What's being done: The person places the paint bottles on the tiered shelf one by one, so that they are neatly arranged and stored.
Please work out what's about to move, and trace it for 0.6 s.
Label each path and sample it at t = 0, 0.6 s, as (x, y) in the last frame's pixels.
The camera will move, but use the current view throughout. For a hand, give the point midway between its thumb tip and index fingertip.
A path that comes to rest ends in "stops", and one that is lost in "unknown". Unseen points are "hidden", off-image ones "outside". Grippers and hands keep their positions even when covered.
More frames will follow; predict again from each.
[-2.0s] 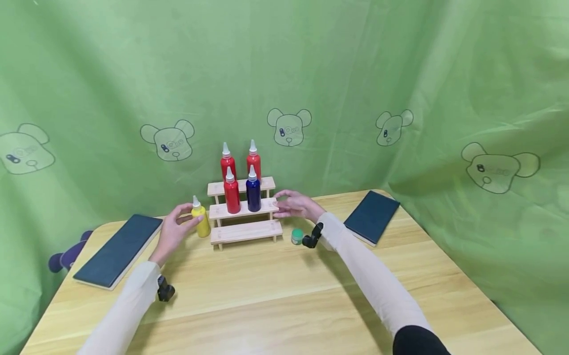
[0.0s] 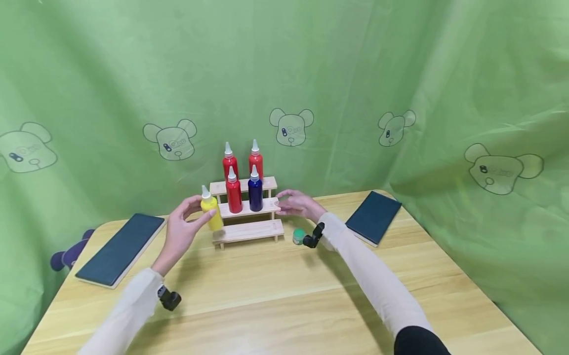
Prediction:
yellow paint bottle: (212, 212) (242, 213)
left hand: (224, 203) (256, 204)

